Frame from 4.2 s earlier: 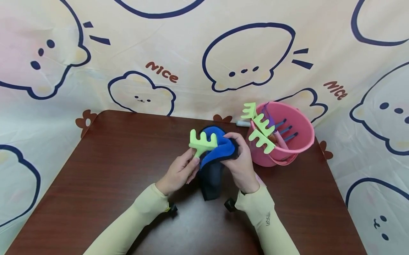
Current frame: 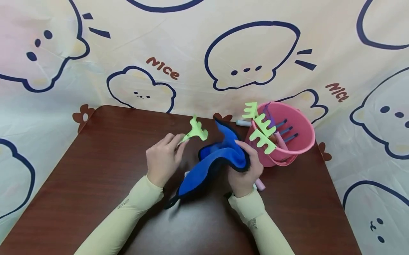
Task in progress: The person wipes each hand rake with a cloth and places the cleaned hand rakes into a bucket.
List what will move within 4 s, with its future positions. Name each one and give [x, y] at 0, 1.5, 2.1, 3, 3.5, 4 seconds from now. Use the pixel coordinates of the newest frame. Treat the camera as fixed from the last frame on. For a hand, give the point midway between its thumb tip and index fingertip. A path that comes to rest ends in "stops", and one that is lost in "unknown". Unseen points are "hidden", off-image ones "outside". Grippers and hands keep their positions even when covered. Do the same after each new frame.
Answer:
green hand rake with wooden handle: [195, 132] [209, 156] [200, 151] [148, 115] [161, 118] [194, 132]
blue and gray cloth: [214, 161] [217, 177] [202, 185] [215, 182] [218, 174] [219, 175]
left hand: [184, 140] [196, 157] [185, 147] [121, 115] [132, 120] [167, 132]
right hand: [230, 145] [222, 141] [194, 160] [206, 154] [222, 166] [219, 179]

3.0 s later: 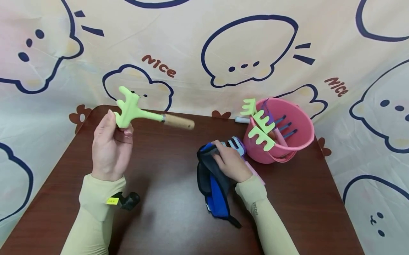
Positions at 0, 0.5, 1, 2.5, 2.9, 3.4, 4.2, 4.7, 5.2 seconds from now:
green hand rake with wooden handle: [144, 114] [158, 118] [191, 131] [266, 121] stops
blue and gray cloth: [214, 181] [217, 172] [218, 173] [218, 177] [218, 175] [206, 166] [190, 165] stops
light blue hand rake: [238, 149] [238, 149] [238, 149] [238, 149] [238, 149] [238, 149] [235, 153] [225, 142] [205, 145]
left hand: [116, 115] [128, 120] [163, 131] [238, 136] [219, 155] [193, 155] [169, 148] [179, 141] [189, 148]
right hand: [205, 152] [221, 164] [218, 177] [219, 176] [218, 166] [225, 159] [239, 165] [220, 156] [202, 160]

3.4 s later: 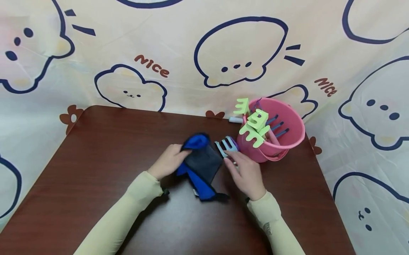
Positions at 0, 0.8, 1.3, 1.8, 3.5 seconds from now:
blue and gray cloth: [200, 166] [185, 165] [184, 161] [186, 163] hidden
light blue hand rake: [228, 152] [228, 152] [216, 141] [196, 145] [195, 146]
left hand: [186, 155] [163, 148] [172, 141] [182, 147] unknown
right hand: [219, 158] [232, 164] [214, 156] [196, 160] [198, 159]

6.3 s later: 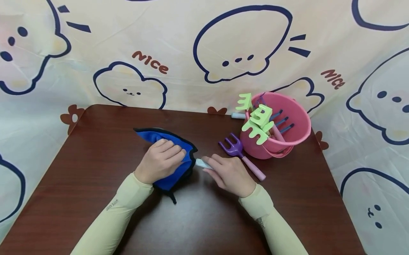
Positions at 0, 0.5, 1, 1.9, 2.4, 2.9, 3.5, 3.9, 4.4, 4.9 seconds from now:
light blue hand rake: [199, 163] [192, 163] [192, 164] [294, 107] [287, 116] [283, 120] [283, 125] [286, 127] stops
purple hand rake with pink handle: [242, 155] [242, 155] [242, 155] [242, 155] [242, 155] [242, 155] [242, 155] [242, 155] [240, 154] [231, 149]
left hand: [181, 154] [166, 150] [140, 135] [143, 126] [146, 129] [147, 130] [149, 128] [148, 130] [147, 126] [147, 119]
right hand: [198, 166] [199, 167] [202, 167] [294, 120] [290, 127] [290, 126] [294, 121] [228, 153] [235, 159] [226, 154]

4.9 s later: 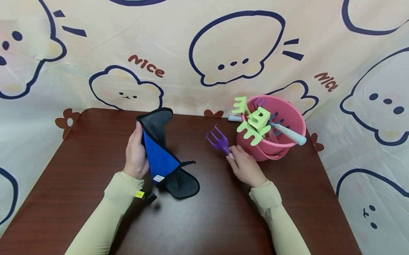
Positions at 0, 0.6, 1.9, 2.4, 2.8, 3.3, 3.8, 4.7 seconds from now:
blue and gray cloth: [162, 156] [190, 172] [182, 172] [176, 166] [190, 175] [184, 175] [182, 176] [166, 166]
purple hand rake with pink handle: [228, 151] [209, 152] [203, 156] [202, 156] [202, 154] [192, 158] [193, 161] [194, 165]
left hand: [143, 122] [188, 149] [172, 142] [156, 133] [189, 146] [180, 147] [169, 142] [171, 144]
right hand: [223, 156] [205, 160] [200, 166] [200, 166] [198, 164] [189, 171] [190, 173] [194, 171]

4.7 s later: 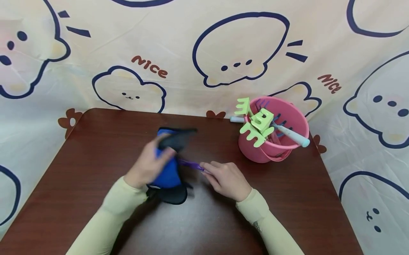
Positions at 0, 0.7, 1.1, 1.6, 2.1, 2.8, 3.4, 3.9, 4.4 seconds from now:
blue and gray cloth: [169, 166] [177, 180] [161, 169] [188, 178] [188, 180] [188, 182] [189, 182] [188, 182] [185, 181]
purple hand rake with pink handle: [197, 166] [198, 174] [195, 170] [205, 155] [197, 155] [206, 162] [209, 160] [216, 159] [223, 155]
left hand: [174, 144] [177, 165] [141, 133] [191, 150] [192, 154] [204, 164] [208, 167] [210, 174] [207, 178]
right hand: [197, 172] [194, 177] [196, 174] [198, 165] [199, 167] [210, 162] [214, 159] [225, 154] [239, 149]

